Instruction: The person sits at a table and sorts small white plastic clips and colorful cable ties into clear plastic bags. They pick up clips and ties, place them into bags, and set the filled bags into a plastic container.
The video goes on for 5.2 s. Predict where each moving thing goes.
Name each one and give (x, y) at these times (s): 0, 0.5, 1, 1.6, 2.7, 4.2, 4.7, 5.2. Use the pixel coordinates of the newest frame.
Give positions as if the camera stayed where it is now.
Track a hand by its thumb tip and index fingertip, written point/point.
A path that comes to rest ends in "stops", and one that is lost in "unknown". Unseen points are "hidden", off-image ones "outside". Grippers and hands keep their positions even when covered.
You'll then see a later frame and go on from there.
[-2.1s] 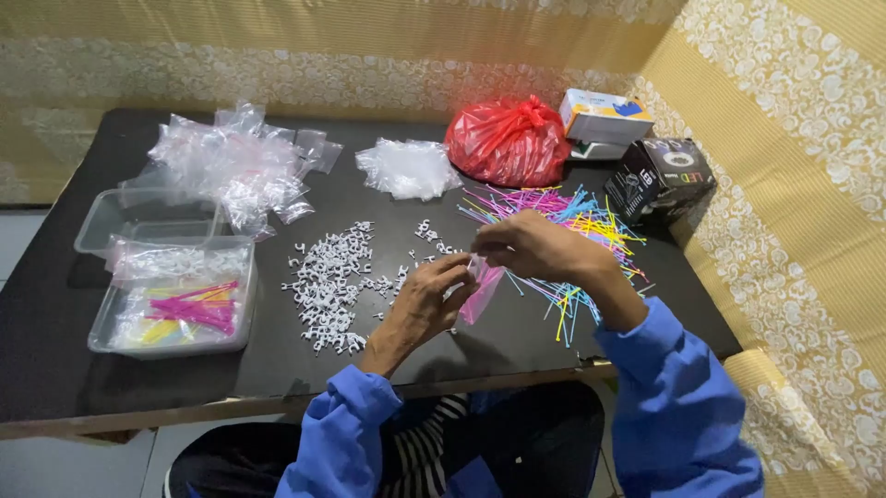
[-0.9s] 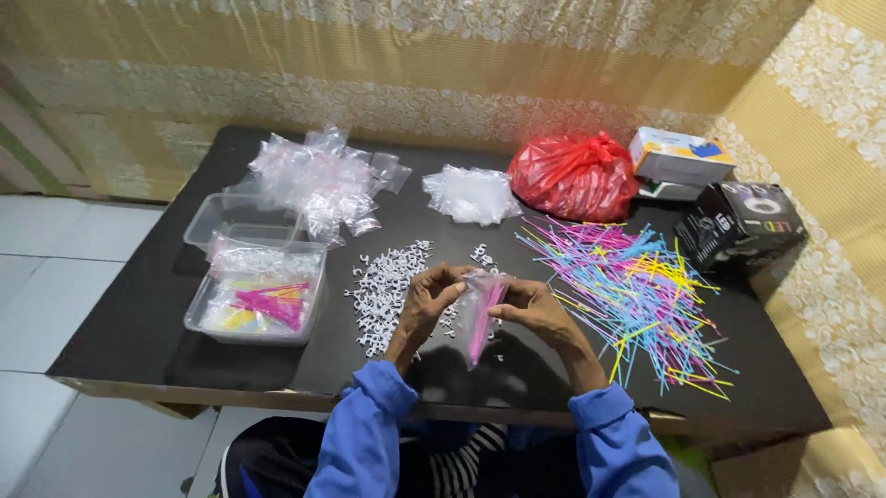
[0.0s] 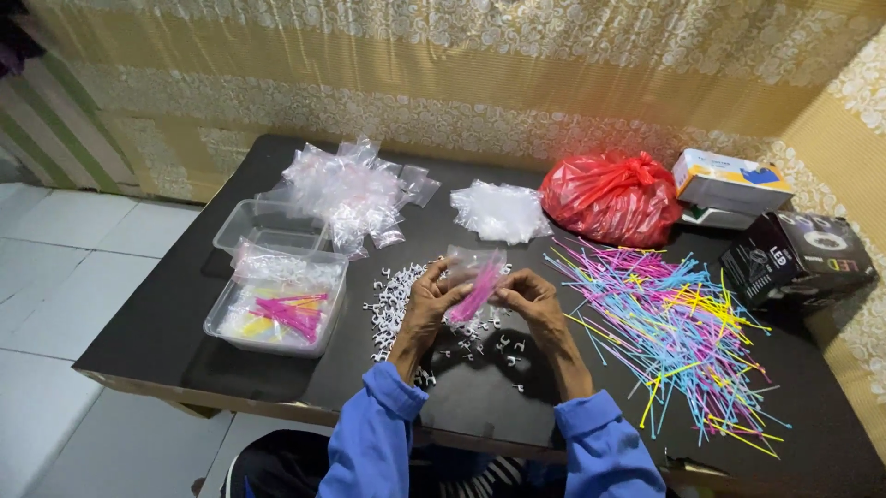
left hand: (471, 288)/(462, 255) (460, 275)/(469, 273) (460, 271)/(468, 272) (472, 276)/(477, 279) (457, 267)/(474, 268) (472, 280)/(468, 278) (481, 292)/(469, 282) (470, 287)/(460, 279)
right hand: (495, 291)/(500, 287) (494, 284)/(490, 284) (496, 280)/(493, 275) (496, 282)/(499, 271) (502, 279)/(507, 259) (481, 298)/(487, 273) stops

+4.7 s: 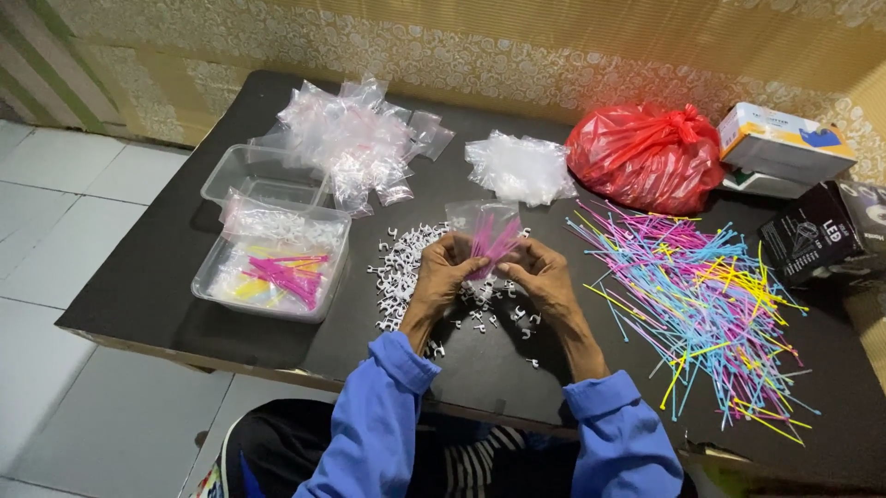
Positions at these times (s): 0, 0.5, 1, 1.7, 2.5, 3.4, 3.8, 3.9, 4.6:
clear bag of pink cable ties: (487, 243) (478, 239) (478, 238) (311, 267) (290, 273) (282, 273) (280, 272) (279, 272) (259, 270)
left hand: (493, 260)/(480, 248) (481, 254)/(470, 244) (472, 255)/(464, 249) (254, 291)/(248, 307) (230, 293)/(215, 277) (222, 288)/(223, 283) (225, 283)/(231, 288) (226, 284)/(233, 289) (320, 255)/(323, 246)
right hand: (495, 267)/(501, 244) (496, 263)/(503, 245) (502, 257)/(509, 238) (324, 263)/(337, 239) (296, 263)/(307, 241) (275, 306)/(288, 289) (279, 313)/(289, 299) (279, 313)/(290, 300) (385, 238)/(388, 228)

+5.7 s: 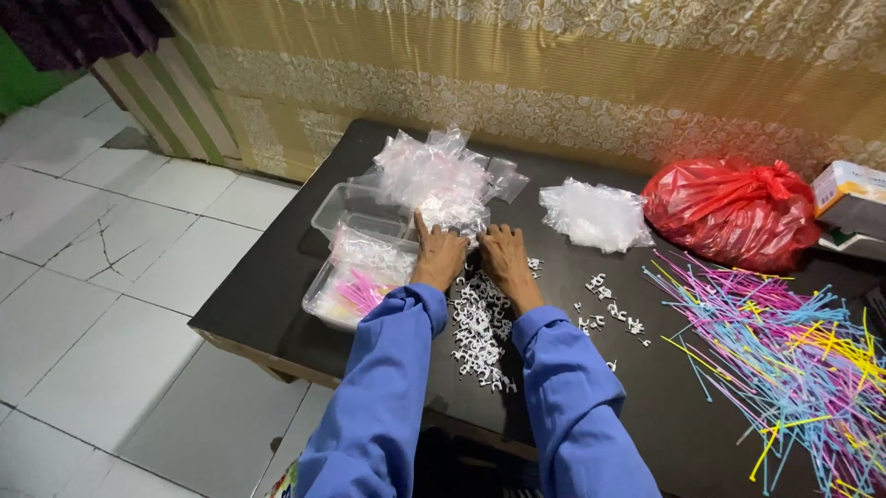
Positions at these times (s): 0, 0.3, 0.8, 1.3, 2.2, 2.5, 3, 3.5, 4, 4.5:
small clear zip bag: (473, 232) (481, 243) (537, 246) (582, 295) (589, 328) (574, 325) (572, 360) (581, 389) (576, 428) (568, 429)
left hand: (462, 247)/(461, 249) (466, 246)/(473, 228) (524, 265)/(525, 259) (574, 311)/(569, 304) (606, 342)/(596, 336) (587, 342)/(591, 352) (566, 359)/(569, 365) (555, 407)/(592, 399) (538, 431)/(586, 424) (546, 441)/(565, 447)
right hand: (487, 250)/(481, 245) (492, 257)/(486, 233) (575, 241)/(566, 243) (601, 297)/(609, 282) (602, 338)/(604, 337) (585, 353)/(583, 349) (594, 385)/(575, 370) (589, 428)/(596, 422) (590, 467)/(581, 443) (612, 467)/(584, 463)

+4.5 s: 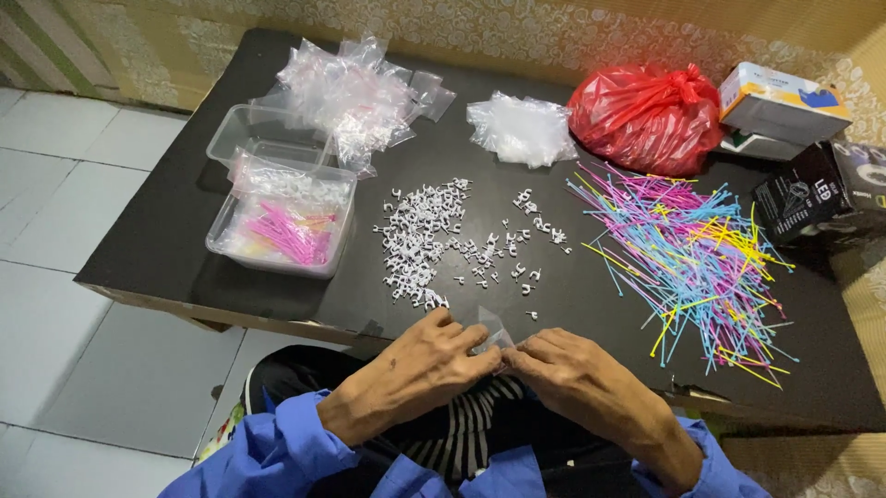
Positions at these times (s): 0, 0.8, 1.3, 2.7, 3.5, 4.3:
small clear zip bag: (493, 336) (488, 358) (497, 336) (428, 297) (437, 256) (474, 243)
pinch of small white clips: hidden hidden hidden hidden (478, 239) (504, 221)
left hand: (472, 350)/(489, 352) (470, 350)/(477, 353) (484, 336)/(476, 334) (420, 300)/(422, 302) (430, 256)/(430, 257) (467, 248)/(470, 237)
right hand: (532, 364)/(508, 364) (495, 355)/(503, 358) (483, 364)/(531, 277) (471, 236)/(464, 223) (488, 244)/(474, 230) (510, 232)/(510, 218)

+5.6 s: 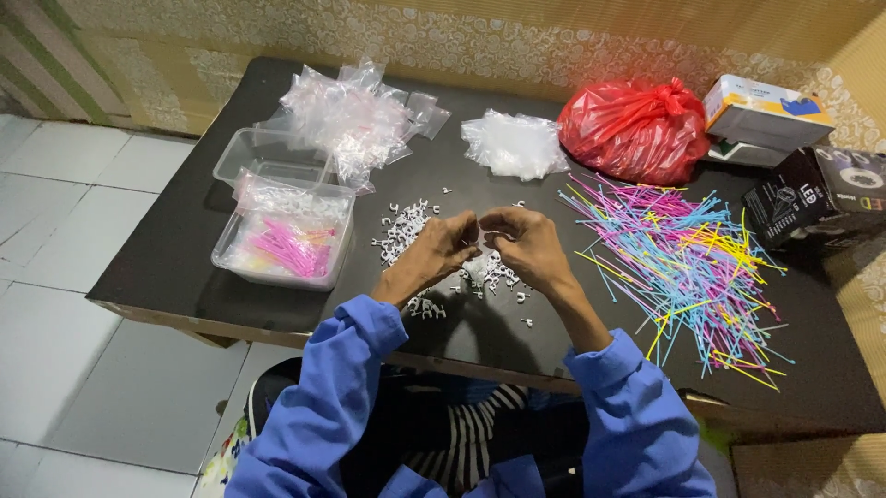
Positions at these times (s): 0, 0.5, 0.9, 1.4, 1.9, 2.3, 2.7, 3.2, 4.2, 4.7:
small clear zip bag: (478, 253) (456, 249) (456, 250) (469, 252) (473, 255) (473, 254) (457, 231) (453, 230) (476, 244) (477, 243)
pinch of small white clips: (482, 241) (453, 260) (453, 259) (465, 261) (461, 255) (457, 250) (454, 244) (450, 242) hidden hidden
left hand: (477, 252)/(476, 241) (454, 245)/(449, 238) (450, 252)/(448, 246) (461, 252)/(460, 245) (467, 254)/(468, 246) (474, 248)/(467, 244) (459, 226)/(451, 220) (453, 225)/(447, 222) (473, 241)/(472, 234) (473, 239)/(470, 235)
right hand: (493, 238)/(481, 220) (500, 280)/(504, 248) (512, 268)/(504, 258) (498, 244)/(496, 228) (483, 242)/(477, 231) (482, 229)/(479, 217) (488, 277)/(481, 254) (502, 262)/(492, 258) (477, 230)/(477, 208) (492, 218)/(492, 205)

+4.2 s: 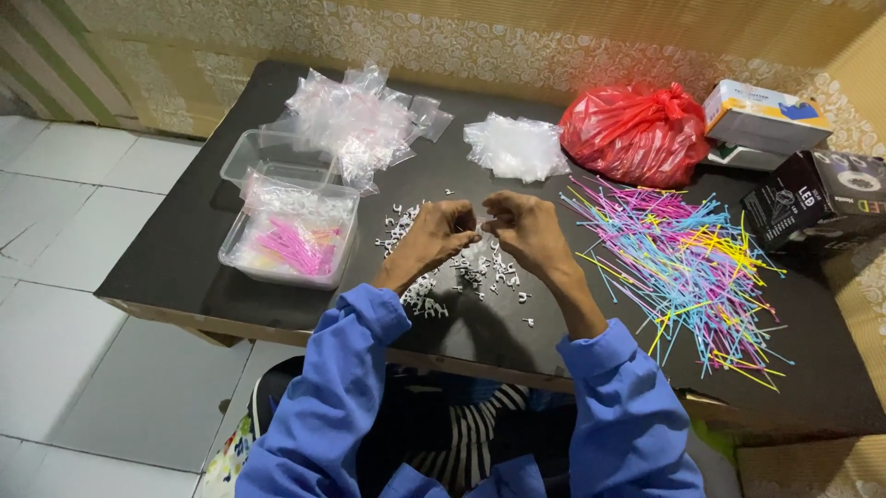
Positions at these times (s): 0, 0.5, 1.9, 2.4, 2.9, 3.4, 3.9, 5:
small clear zip bag: (479, 243) (480, 242) (481, 245) (482, 249) (487, 233) (482, 219) (476, 213) (483, 217)
pinch of small white clips: hidden hidden hidden hidden (484, 246) (482, 228) (476, 220) (482, 226)
left hand: (475, 240)/(475, 233) (476, 238)/(473, 234) (479, 241)/(475, 237) (482, 238)/(476, 234) (488, 233)/(467, 197) (490, 237)/(476, 231) (477, 228)/(471, 214) (477, 241)/(467, 216)
right hand: (480, 228)/(481, 207) (495, 217)/(495, 204) (493, 228)/(487, 213) (495, 225)/(503, 205) (490, 229)/(490, 225) (498, 217)/(486, 214) (480, 232)/(482, 216) (479, 238)/(486, 222)

